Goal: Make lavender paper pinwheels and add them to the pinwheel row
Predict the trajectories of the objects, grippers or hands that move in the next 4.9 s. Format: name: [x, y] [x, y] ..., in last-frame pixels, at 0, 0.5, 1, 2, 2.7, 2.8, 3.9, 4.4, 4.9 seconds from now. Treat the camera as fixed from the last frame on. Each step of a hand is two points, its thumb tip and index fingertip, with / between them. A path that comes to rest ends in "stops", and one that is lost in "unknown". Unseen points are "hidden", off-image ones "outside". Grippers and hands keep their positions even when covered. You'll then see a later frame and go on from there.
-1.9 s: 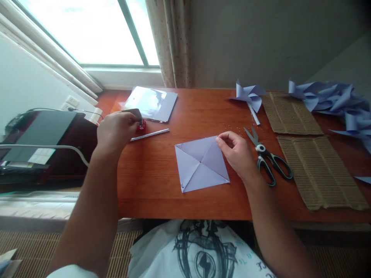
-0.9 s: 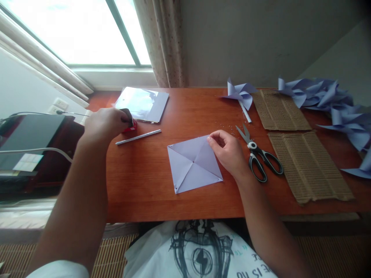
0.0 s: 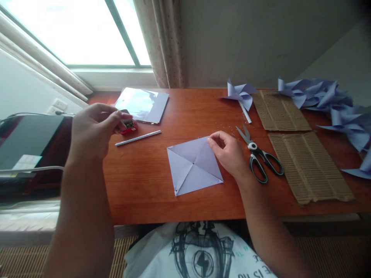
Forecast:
lavender pinwheel paper with diagonal cuts: [193, 164] [193, 164] [194, 163] [194, 153] [199, 151] stops
small metal pin: [123, 114] [170, 128] [174, 135] [171, 133] hidden hidden hidden hidden hidden
left hand: [126, 115]/[123, 114] [173, 131]/[170, 126] [177, 137]/[177, 132] [171, 134]/[174, 132] [174, 126]/[192, 135] unknown
right hand: [208, 139]/[209, 143] [210, 138]/[210, 141] [202, 147]/[203, 136] [204, 142]/[208, 142] [219, 133]/[218, 130] [216, 133]/[216, 130] stops

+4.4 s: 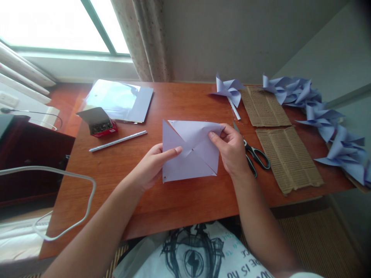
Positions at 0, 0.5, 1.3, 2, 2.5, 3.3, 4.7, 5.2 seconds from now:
lavender pinwheel paper with diagonal cuts: [191, 150] [191, 151] [191, 151] [191, 152] [192, 153] [190, 151] [182, 145] [178, 140]
left hand: [185, 149]/[188, 147] [183, 149]/[187, 146] [182, 149]/[186, 146] [184, 151]/[186, 147] [182, 149]/[186, 146] [185, 150]/[185, 148] [179, 144]/[180, 145] [174, 142]/[173, 143]
right hand: [208, 132]/[211, 131] [208, 133]/[210, 132] [207, 134]/[209, 132] [207, 135]/[209, 133] [207, 135]/[208, 132] [206, 134]/[207, 131] [180, 166]/[176, 157] [171, 172]/[166, 174]

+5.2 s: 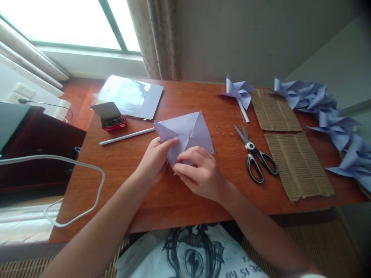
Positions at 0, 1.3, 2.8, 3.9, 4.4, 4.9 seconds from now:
left hand: [183, 139]/[181, 141] [185, 139]/[184, 135] [197, 148]/[193, 141] [196, 154]/[194, 142] [197, 153]/[195, 141] [193, 147]/[190, 139]
right hand: [179, 170]/[173, 171] [196, 151]/[192, 152] [203, 144]/[199, 145] [202, 144]/[199, 144] [202, 144]/[201, 147] [200, 146]/[199, 149]

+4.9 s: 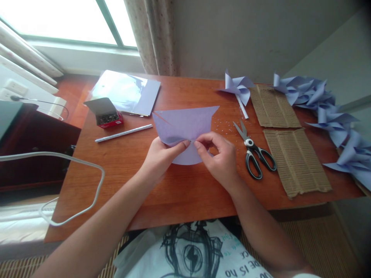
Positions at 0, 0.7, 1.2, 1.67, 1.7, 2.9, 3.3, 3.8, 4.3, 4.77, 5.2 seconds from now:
lavender pinwheel paper with diagonal cuts: [187, 135] [179, 130] [185, 136] [187, 137] [187, 137] [187, 135] [190, 137] [183, 137] [180, 138] [181, 138] [183, 137]
left hand: [191, 143]/[188, 136] [180, 133]/[178, 127] [192, 143]/[189, 139] [192, 145]/[189, 139] [192, 145]/[189, 140] [190, 143]/[186, 136] [191, 143]/[188, 136] [191, 144]/[188, 137] [190, 144]/[189, 136] [191, 144]/[190, 137] [195, 147]/[191, 140]
right hand: [198, 143]/[197, 145] [203, 152]/[195, 151] [191, 150]/[190, 147] [195, 145]/[195, 148] [195, 145]/[195, 148] [209, 135]/[207, 135] [222, 128]/[224, 125] [206, 142]/[197, 140] [201, 146]/[191, 147] stops

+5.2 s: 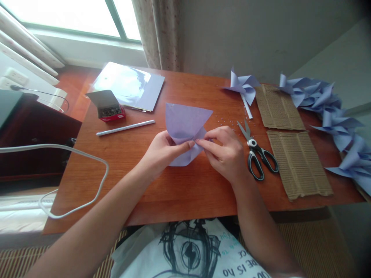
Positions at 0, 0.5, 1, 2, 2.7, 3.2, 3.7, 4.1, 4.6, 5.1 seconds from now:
lavender pinwheel paper with diagonal cuts: [187, 134] [196, 140] [198, 147] [194, 142] stops
left hand: [198, 145]/[194, 137] [196, 148]/[194, 153] [196, 152]/[197, 155] [203, 149]/[197, 143] [201, 149]/[196, 142] [195, 141]/[190, 137] [198, 144]/[190, 137] [202, 148]/[194, 141] [200, 150]/[195, 135] [197, 148]/[193, 133]
right hand: [205, 144]/[196, 144] [207, 142]/[204, 125] [216, 135]/[213, 135] [201, 143]/[203, 143] [202, 143]/[202, 146] [218, 129]/[215, 131] [198, 147]/[202, 146] [200, 146]/[210, 153] [200, 146]/[209, 153] [200, 145]/[201, 150]

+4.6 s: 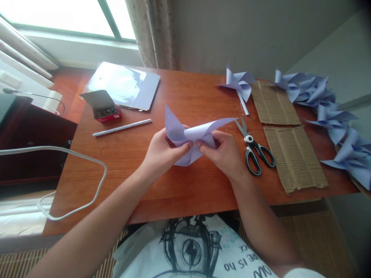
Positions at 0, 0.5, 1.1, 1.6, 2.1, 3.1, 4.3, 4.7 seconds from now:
lavender pinwheel paper with diagonal cuts: [193, 140] [191, 140] [196, 136] [203, 133] [196, 133] [187, 135] [193, 140] [192, 137]
left hand: [196, 147]/[191, 132] [194, 145]/[190, 131] [192, 136]/[193, 132] [175, 120]/[188, 130] [198, 147]/[196, 138] [192, 138]/[186, 140] [198, 147]/[196, 149] [194, 141]/[192, 140]
right hand: [197, 144]/[206, 150] [196, 143]/[198, 147] [201, 138]/[203, 140] [207, 132]/[206, 130] [199, 137]/[205, 141] [199, 137]/[202, 136] [197, 146]/[196, 144] [200, 138]/[198, 139]

